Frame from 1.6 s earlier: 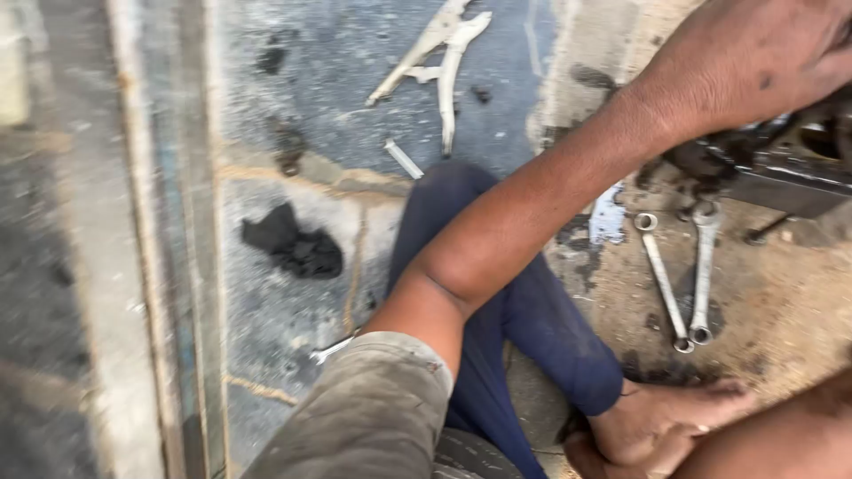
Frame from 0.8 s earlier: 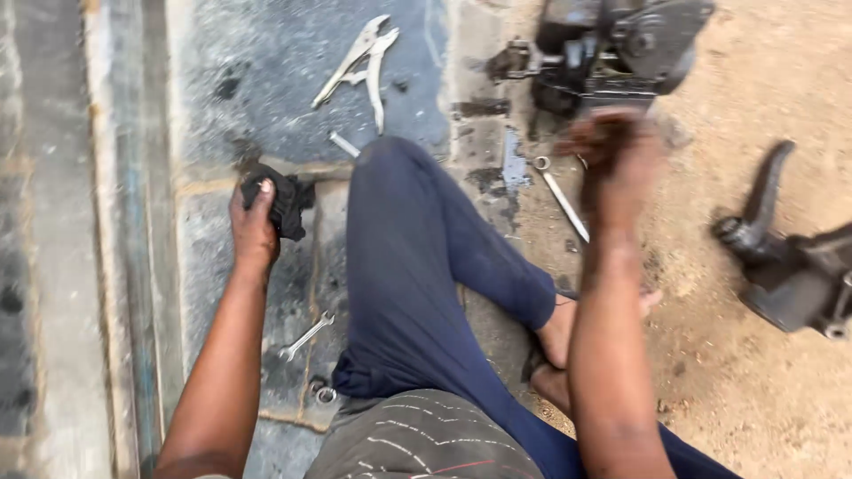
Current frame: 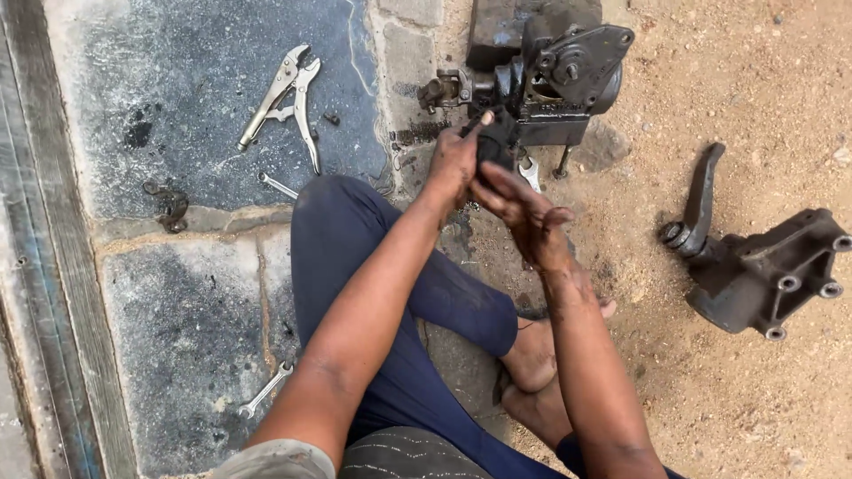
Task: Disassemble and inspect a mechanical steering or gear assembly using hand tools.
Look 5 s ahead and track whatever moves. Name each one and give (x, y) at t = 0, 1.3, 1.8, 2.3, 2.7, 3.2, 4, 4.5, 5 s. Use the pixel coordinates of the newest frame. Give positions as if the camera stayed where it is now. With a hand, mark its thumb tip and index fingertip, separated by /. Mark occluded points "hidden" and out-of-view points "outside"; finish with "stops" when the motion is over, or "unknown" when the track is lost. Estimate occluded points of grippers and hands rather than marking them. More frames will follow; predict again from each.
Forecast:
black rag: (495, 144) (560, 199) (483, 161) (219, 194) (491, 241) (409, 168) (260, 215) (250, 275) (222, 269)
silver double ring spanner: (524, 229) (524, 229) (524, 229) (529, 236) (516, 218) (454, 226) (245, 176) (267, 240) (264, 243)
silver locking pliers: (288, 101) (288, 101) (288, 101) (288, 101) (288, 101) (288, 101) (288, 101) (288, 101) (319, 107)
left hand: (476, 118)/(487, 132) (562, 201)/(583, 170) (477, 145)/(485, 143) (198, 160)/(204, 163) (478, 211)/(485, 219) (387, 139)/(381, 119) (259, 201)/(278, 211) (288, 281)/(247, 249) (347, 116)/(303, 77)
right hand: (581, 211)/(502, 158) (602, 186)/(561, 177) (491, 259)/(481, 196) (537, 241)/(546, 236) (536, 251)/(536, 239) (473, 259)/(462, 235) (395, 271)/(386, 218) (460, 236)/(458, 201) (472, 239)/(467, 212)

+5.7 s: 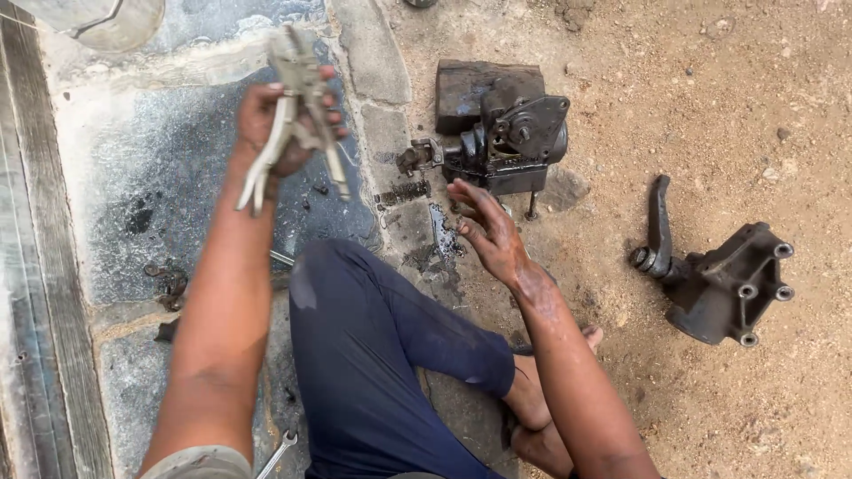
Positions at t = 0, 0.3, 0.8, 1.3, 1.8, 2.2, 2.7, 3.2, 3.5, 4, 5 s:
silver locking pliers: (296, 117) (489, 168) (493, 198) (504, 201) (464, 189) (472, 143) (474, 146) (473, 161) (477, 160) (480, 168) (498, 177)
left hand: (285, 84)/(332, 79) (473, 133)/(532, 130) (509, 177)/(507, 187) (525, 174)/(523, 175) (499, 201)/(488, 176) (500, 152)/(509, 155) (499, 153)/(509, 162) (501, 165)/(507, 166) (506, 167)/(507, 169) (503, 178)/(507, 177) (504, 193)/(497, 202)
right hand: (453, 226)/(455, 182) (512, 222)/(462, 201) (500, 246)/(497, 201) (510, 259)/(503, 210) (456, 242)/(490, 191) (440, 189)/(433, 171) (441, 179)/(434, 168) (452, 198)/(450, 181) (457, 199)/(452, 181) (456, 200)/(448, 188) (545, 177)/(553, 163)

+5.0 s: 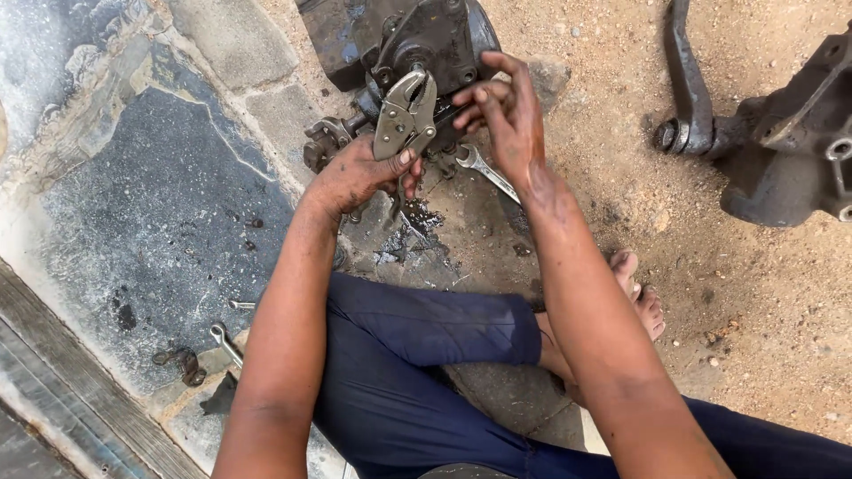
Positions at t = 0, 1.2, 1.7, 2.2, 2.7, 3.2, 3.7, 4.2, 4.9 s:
silver locking pliers: (401, 133) (431, 148) (422, 154) (431, 142) (449, 152) (443, 144) (445, 139) (437, 137) (440, 132)
dark triangular gearbox cover plate: (426, 47) (363, 69) (376, 77) (456, 76) (418, 89) (370, 73) (427, 77) (446, 60) (428, 72)
left hand: (411, 157)/(416, 163) (445, 169)/(424, 193) (444, 168)/(431, 186) (445, 169)/(430, 190) (454, 175)/(433, 180) (454, 169)/(445, 185) stops
right hand: (474, 92)/(482, 63) (354, 118)/outside (372, 181)/(337, 135) (486, 92)/(495, 62) (376, 88)/(382, 87) (371, 108)/(363, 19) (467, 80)/(472, 53) (458, 22)/(456, 14) (453, 86)/(465, 37)

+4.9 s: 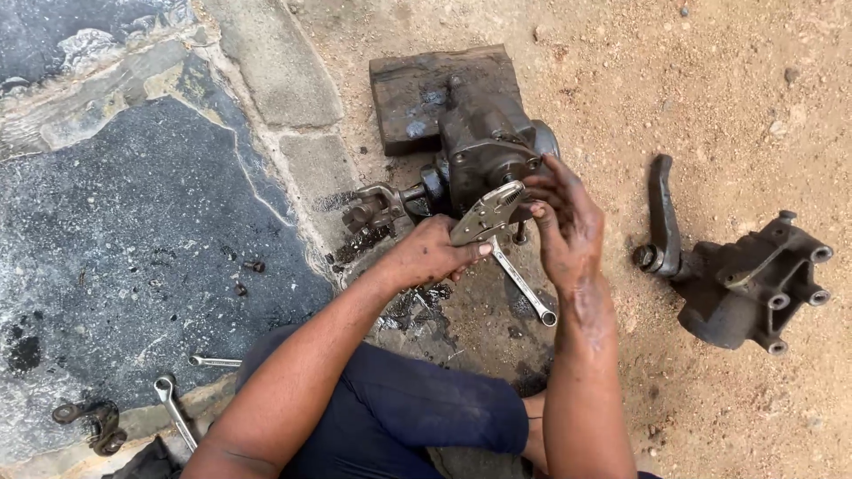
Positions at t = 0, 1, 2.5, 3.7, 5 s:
silver locking pliers: (481, 220) (477, 221) (484, 217) (486, 222) (550, 159)
dark triangular gearbox cover plate: (495, 169) (515, 154) (511, 157) (489, 166) (502, 150)
left hand: (490, 254)/(467, 265) (490, 252)/(467, 264) (498, 256)/(483, 261) (494, 259)/(476, 253) (483, 178)/(475, 168)
right hand: (530, 195)/(546, 155) (546, 183)/(559, 135) (526, 179)/(551, 100) (506, 185)/(524, 140) (589, 192)/(598, 168)

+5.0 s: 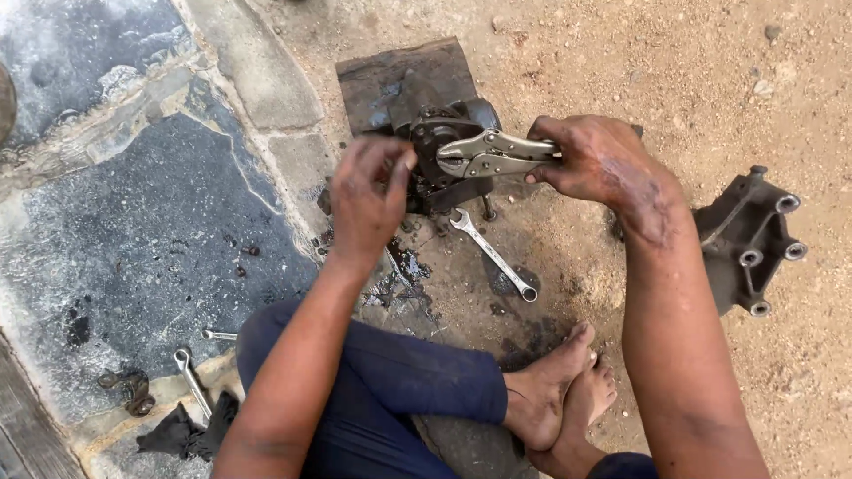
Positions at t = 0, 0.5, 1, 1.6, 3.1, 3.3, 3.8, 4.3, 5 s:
silver locking pliers: (495, 156) (498, 159) (501, 171) (503, 169) (499, 166) (500, 171) (486, 176) (485, 193) (195, 180)
dark triangular gearbox cover plate: (439, 149) (437, 142) (426, 146) (444, 134) (463, 124) (443, 134) (464, 123) (454, 138) (454, 138)
left hand: (425, 174)/(421, 167) (411, 164)/(410, 165) (415, 226)/(394, 207) (424, 214)/(422, 203) (459, 158)/(458, 140) (432, 156)/(422, 161) (453, 110)/(444, 97) (502, 218)/(486, 183) (236, 190)/(205, 173)
right hand: (534, 179)/(539, 158) (526, 186)/(533, 157) (522, 191)/(528, 164) (519, 193)/(526, 166) (499, 203)/(503, 170) (499, 206)/(503, 170) (491, 195)/(501, 182) (495, 213)/(492, 201) (475, 185)/(488, 148)

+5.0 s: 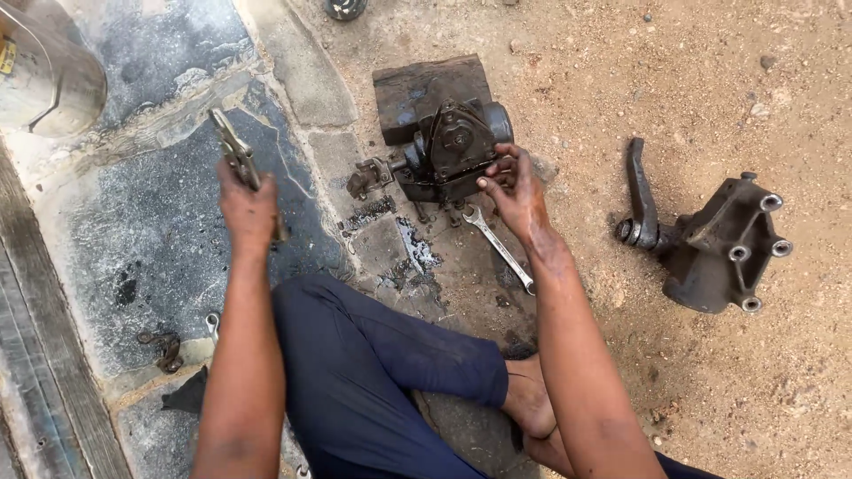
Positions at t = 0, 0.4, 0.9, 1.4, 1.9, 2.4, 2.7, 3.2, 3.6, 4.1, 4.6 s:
silver locking pliers: (241, 160) (275, 197) stops
dark triangular gearbox cover plate: (461, 140) (476, 131) (460, 118) (457, 110) (461, 117) (460, 118) (478, 123) (445, 117) (473, 114) (474, 120) (481, 112)
left hand: (272, 179)/(248, 164) (329, 166)/(299, 141) (506, 81)/(499, 70) (432, 112)/(442, 107) (457, 137)/(455, 124) (459, 130)/(449, 110) (471, 131)/(455, 105) (457, 126)/(407, 73) (469, 129)/(450, 87) (473, 127)/(455, 83) (469, 124)/(453, 90)
right hand: (478, 184)/(491, 152) (510, 108)/(508, 99) (463, 139)/(477, 140) (473, 131)/(481, 135) (475, 122)/(486, 129) (475, 123)/(481, 134) (511, 138)/(514, 128) (431, 81)/(427, 76) (493, 134)/(500, 107) (491, 138)/(491, 125) (484, 120)/(504, 84)

